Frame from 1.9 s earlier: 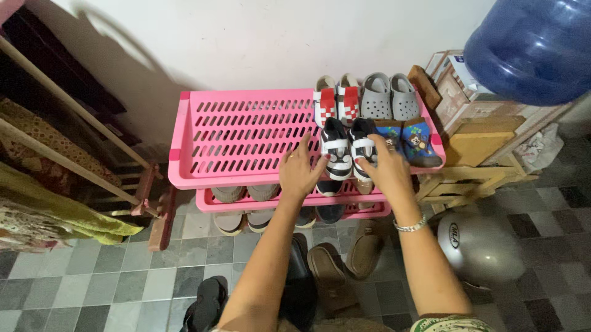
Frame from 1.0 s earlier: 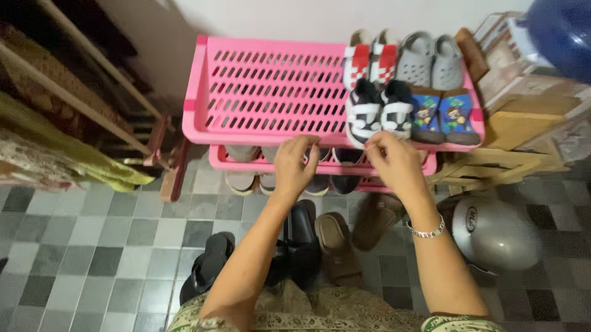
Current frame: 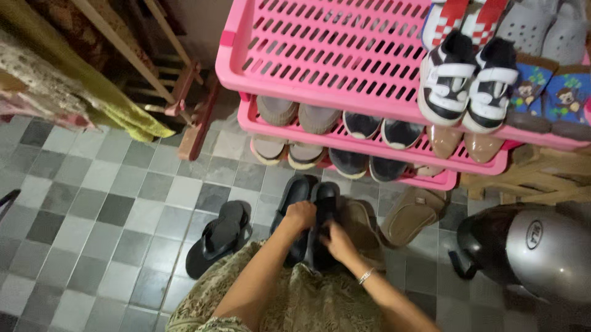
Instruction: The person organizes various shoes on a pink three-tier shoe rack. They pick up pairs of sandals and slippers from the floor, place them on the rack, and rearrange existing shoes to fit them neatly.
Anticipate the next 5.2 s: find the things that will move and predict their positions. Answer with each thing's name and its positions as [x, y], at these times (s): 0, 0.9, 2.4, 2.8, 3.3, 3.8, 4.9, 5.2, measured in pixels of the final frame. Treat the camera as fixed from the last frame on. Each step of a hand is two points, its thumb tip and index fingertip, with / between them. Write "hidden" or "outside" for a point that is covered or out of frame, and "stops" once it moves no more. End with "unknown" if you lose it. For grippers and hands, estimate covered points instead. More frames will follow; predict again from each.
beige pointed studded mule: [444, 141] [444, 141] [444, 141] [444, 141] [444, 141] [457, 137] [426, 192] [396, 215]
beige pointed studded mule: [483, 147] [483, 147] [483, 147] [483, 147] [483, 147] hidden [475, 177] [435, 190]
pair of black slides: [307, 219] [305, 221] [287, 215] [288, 214] [289, 217] [297, 213] [290, 237] [290, 237]
tan slide sandal: [362, 231] [362, 231] [356, 232] [355, 233] [356, 243] stops
left hand: [312, 215]/[309, 213] [320, 229]/[320, 218] [295, 227]/[291, 215] [297, 229]/[291, 215] [336, 235]/[332, 212] [313, 234]/[308, 216] [352, 230]/[344, 212] [387, 238]/[374, 220]
right hand: [320, 236]/[324, 224] [384, 211]/[384, 206] [359, 236]/[368, 232] [362, 236]/[367, 232] [449, 157]/[451, 153] [468, 114]/[482, 99] [438, 197]/[447, 196] [413, 220]/[422, 217]

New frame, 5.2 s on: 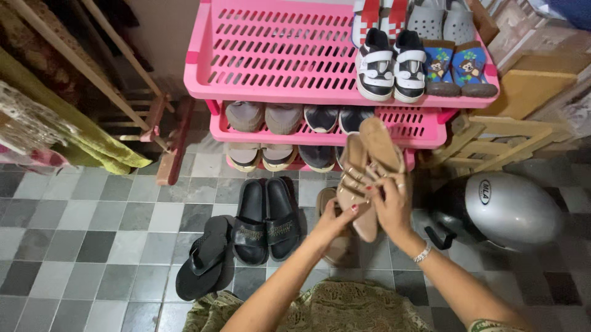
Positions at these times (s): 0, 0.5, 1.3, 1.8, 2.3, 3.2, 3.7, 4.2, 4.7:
beige pointed studded mule: [356, 184] [322, 186] [283, 72] [290, 27] [287, 18] [291, 17] [296, 22] stops
beige pointed studded mule: [385, 161] [362, 175] [332, 54] [335, 26] [333, 26] [336, 24] [339, 31] [343, 26] [343, 24]
left hand: [354, 208]/[344, 199] [322, 215]/[315, 192] [279, 98]/[267, 85] [288, 48]/[264, 37] [303, 68]/[265, 28] [307, 79]/[269, 31] [309, 80]/[276, 30] stops
right hand: [372, 188]/[378, 184] [364, 190]/[367, 173] [333, 71]/[337, 45] [330, 37]/[331, 12] [328, 32]/[321, 0] [325, 77]/[318, 59] [337, 47]/[338, 30] [341, 42]/[341, 15] [325, 74]/[329, 41]

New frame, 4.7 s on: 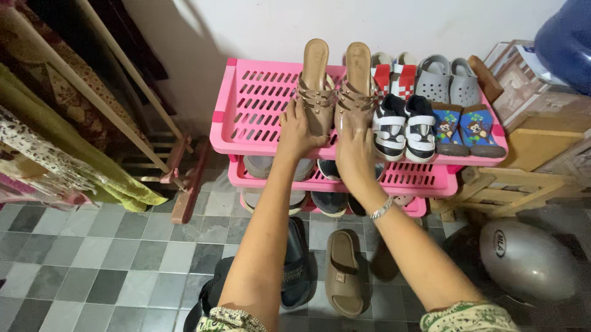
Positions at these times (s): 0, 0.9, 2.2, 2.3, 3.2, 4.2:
beige pointed studded mule: [316, 89] [310, 92] [310, 91] [310, 92] [311, 89] [321, 112]
left hand: [324, 140]/[297, 97] [325, 139]/[298, 100] [326, 137]/[298, 98] [326, 138]/[298, 98] [325, 137]/[303, 106] [327, 282]/[327, 277]
right hand: [340, 138]/[344, 112] [413, 79]/[409, 75] [378, 73]/[379, 63] [382, 71]/[384, 67] [386, 144]/[387, 136] [346, 241]/[343, 241]

